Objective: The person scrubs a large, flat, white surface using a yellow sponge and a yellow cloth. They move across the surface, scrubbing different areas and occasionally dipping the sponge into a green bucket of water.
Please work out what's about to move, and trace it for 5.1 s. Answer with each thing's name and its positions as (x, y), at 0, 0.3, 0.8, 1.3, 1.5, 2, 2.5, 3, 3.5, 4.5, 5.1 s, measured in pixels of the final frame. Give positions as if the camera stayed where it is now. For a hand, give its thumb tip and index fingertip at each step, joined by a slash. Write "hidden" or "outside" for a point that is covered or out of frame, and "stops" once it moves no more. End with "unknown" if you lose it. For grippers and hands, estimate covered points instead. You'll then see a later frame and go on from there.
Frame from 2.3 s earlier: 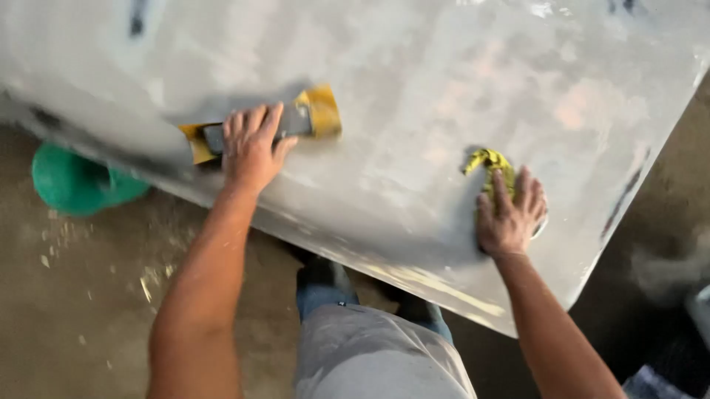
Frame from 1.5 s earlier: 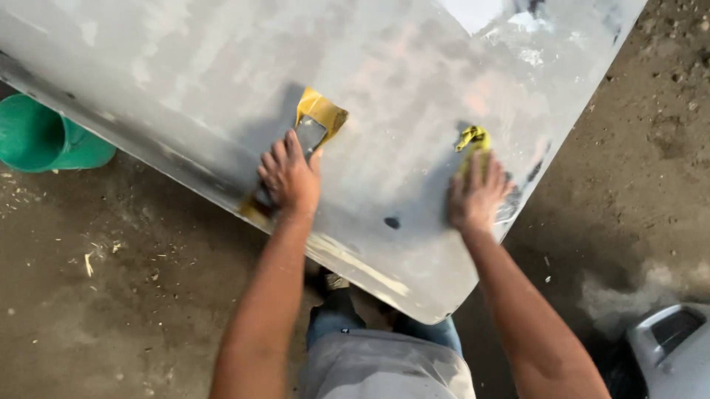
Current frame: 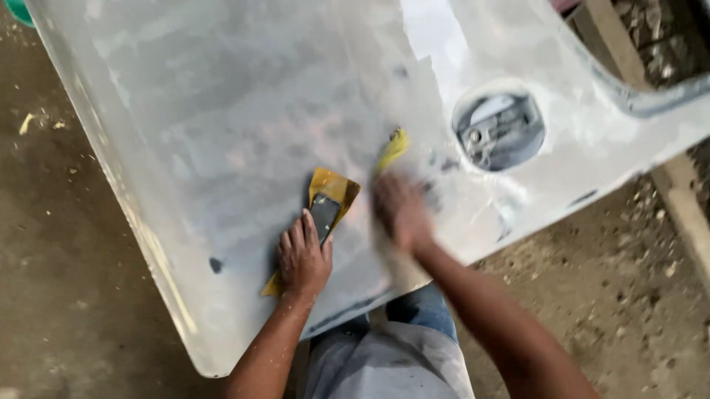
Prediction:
sanding block with yellow sandpaper: (313, 227) (334, 232) (362, 92) (421, 199) (371, 115) (425, 237) (416, 214) (382, 151) (420, 230) (386, 149) (381, 156)
yellow cloth: (393, 164) (386, 122) (435, 78) (449, 105) (449, 100) (483, 142) stops
left hand: (330, 237)/(304, 211) (353, 247)/(327, 220) (385, 92)/(361, 65) (444, 207)/(431, 180) (393, 114)/(371, 88) (445, 250)/(435, 220) (436, 224)/(428, 194) (404, 157)/(389, 128) (435, 237)/(433, 208) (408, 152)/(393, 123) (403, 161)/(389, 130)
right hand: (384, 209)/(381, 182) (408, 132)/(391, 112) (448, 111)/(444, 82) (456, 116)/(448, 95) (465, 121)/(452, 104) (495, 167)/(491, 149) (488, 175)/(486, 151) stops

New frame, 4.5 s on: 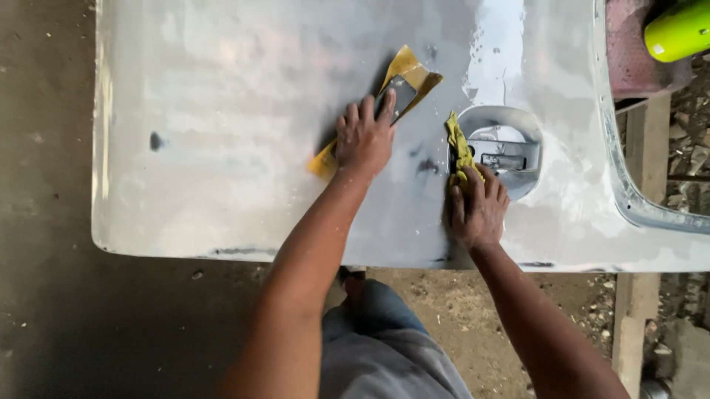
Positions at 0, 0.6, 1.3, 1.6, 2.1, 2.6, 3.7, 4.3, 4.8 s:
sanding block with yellow sandpaper: (373, 115) (363, 118) (339, 87) (350, 199) (359, 87) (340, 178) (301, 130) (312, 13) (324, 80)
yellow cloth: (461, 155) (461, 156) (463, 156) (461, 156) (462, 157) (460, 155) (389, 70) (402, 72) (405, 66)
left hand: (392, 130)/(391, 91) (382, 136)/(383, 96) (361, 102)/(356, 61) (362, 217)/(373, 185) (379, 104)/(375, 63) (349, 196)/(361, 158) (324, 140)/(315, 105) (334, 27)/outside (342, 99)/(349, 61)
right hand: (457, 188)/(466, 164) (458, 189)/(468, 166) (458, 190)/(467, 168) (455, 189)/(465, 165) (457, 188)/(467, 165) (457, 188)/(466, 165) (371, 91)/(380, 63) (396, 101)/(403, 73) (397, 86)/(408, 68)

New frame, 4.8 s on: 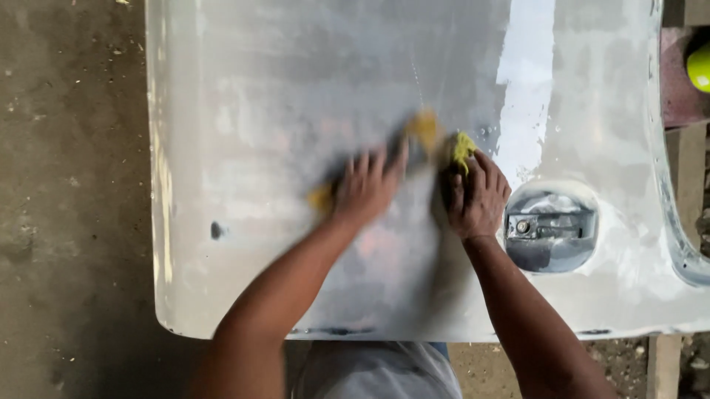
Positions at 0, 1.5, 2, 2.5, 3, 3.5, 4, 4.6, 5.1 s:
sanding block with yellow sandpaper: (377, 164) (336, 153) (333, 279) (326, 157) (351, 171) (367, 253) (372, 175) (329, 108) (305, 190)
left hand: (394, 180)/(403, 147) (354, 166)/(353, 135) (343, 293)/(350, 263) (347, 171)/(341, 136) (366, 177)/(368, 150) (374, 267)/(386, 239) (389, 186)/(398, 157) (353, 121)/(342, 83) (319, 202)/(322, 176)

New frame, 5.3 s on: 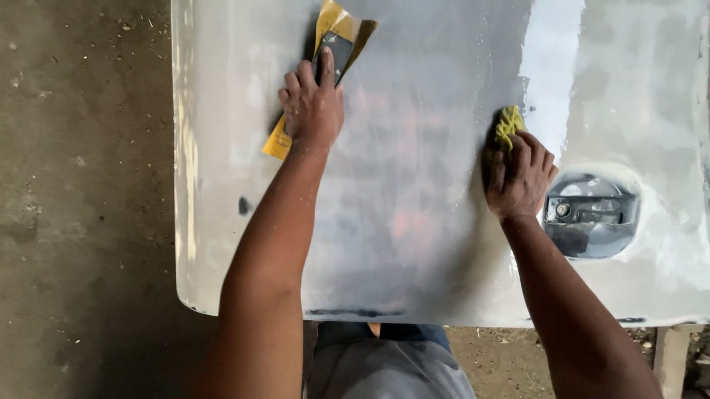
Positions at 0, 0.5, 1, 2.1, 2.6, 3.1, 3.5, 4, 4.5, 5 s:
sanding block with yellow sandpaper: (317, 80) (292, 193) (283, 191) (243, 173) (246, 105) (241, 3) (236, 148) (247, 23) outside (251, 119)
yellow cloth: (509, 131) (504, 131) (503, 130) (362, 129) (359, 130) (363, 126) stops
left hand: (341, 94)/(326, 54) (311, 201)/(307, 171) (308, 201)/(290, 167) (262, 186)/(256, 148) (268, 128)/(252, 78) (263, 16)/outside (255, 171)/(242, 122) (266, 43)/outside (272, 1)/outside (273, 136)/(253, 88)
right hand: (500, 155)/(511, 134) (494, 155)/(509, 131) (493, 155)/(506, 133) (352, 162)/(357, 130) (351, 158)/(358, 131) stops

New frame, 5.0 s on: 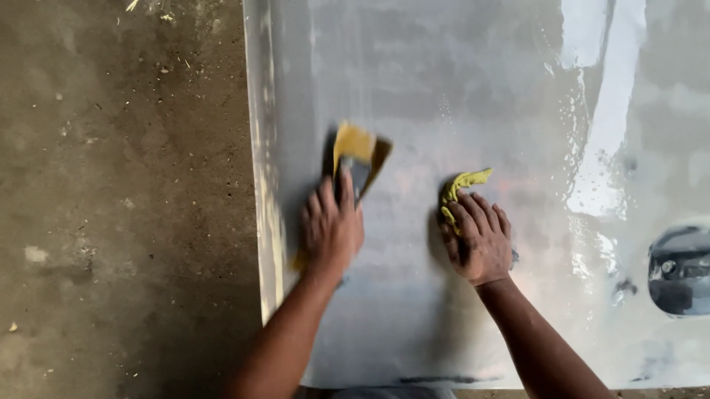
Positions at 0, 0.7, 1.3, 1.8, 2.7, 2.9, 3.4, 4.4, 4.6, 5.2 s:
sanding block with yellow sandpaper: (339, 196) (340, 198) (341, 191) (327, 53) (395, 164) (402, 162) (420, 131) (355, 314) (357, 316) (419, 307)
yellow cloth: (458, 195) (457, 195) (456, 195) (459, 195) (462, 194) (461, 193) (464, 192) (390, 210) (462, 294) (497, 331)
left hand: (360, 209)/(343, 168) (359, 211)/(342, 171) (361, 206)/(339, 166) (348, 45)/(325, 11) (408, 181)/(408, 140) (414, 177)/(416, 137) (434, 150)/(437, 106) (380, 313)/(357, 293) (376, 315)/(351, 296) (430, 323)/(420, 293)
right hand: (447, 227)/(454, 201) (447, 227)/(453, 201) (448, 229)/(454, 200) (449, 227)/(455, 201) (450, 230)/(457, 201) (450, 230)/(456, 201) (450, 225)/(457, 200) (409, 244)/(395, 215) (488, 325)/(471, 303) (501, 374)/(500, 341)

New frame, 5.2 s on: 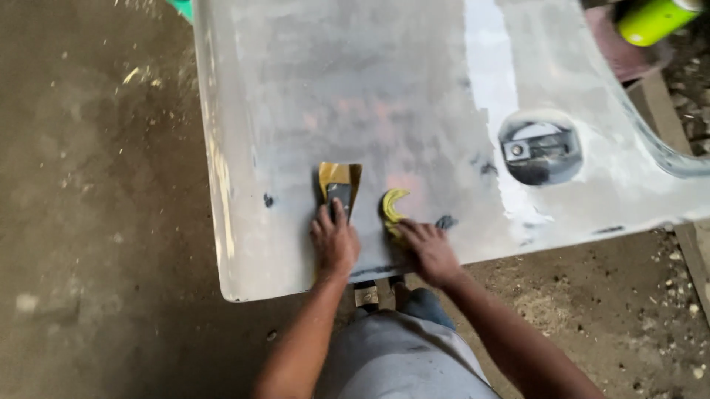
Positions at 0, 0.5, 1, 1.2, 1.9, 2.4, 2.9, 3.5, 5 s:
sanding block with yellow sandpaper: (337, 213) (402, 226) (396, 222) (392, 219) (422, 213) (498, 96) (618, 125) (566, 11) outside
yellow cloth: (396, 215) (414, 206) (300, 238) (304, 238) (358, 212) (444, 135) (511, 81) (503, 83) (492, 66)
left hand: (349, 227)/(335, 199) (397, 233)/(379, 196) (334, 263)/(309, 232) (337, 259)/(309, 233) (378, 228)/(372, 208) (467, 144)/(457, 125) (532, 99)/(526, 75) (526, 97)/(516, 75) (515, 77)/(503, 55)
right hand: (406, 251)/(400, 224) (406, 213)/(410, 201) (369, 232)/(424, 206) (365, 231)/(402, 198) (421, 234)/(408, 208) (499, 112)/(483, 88) (610, 145)/(610, 120) (560, 35)/outside (553, 15)/outside

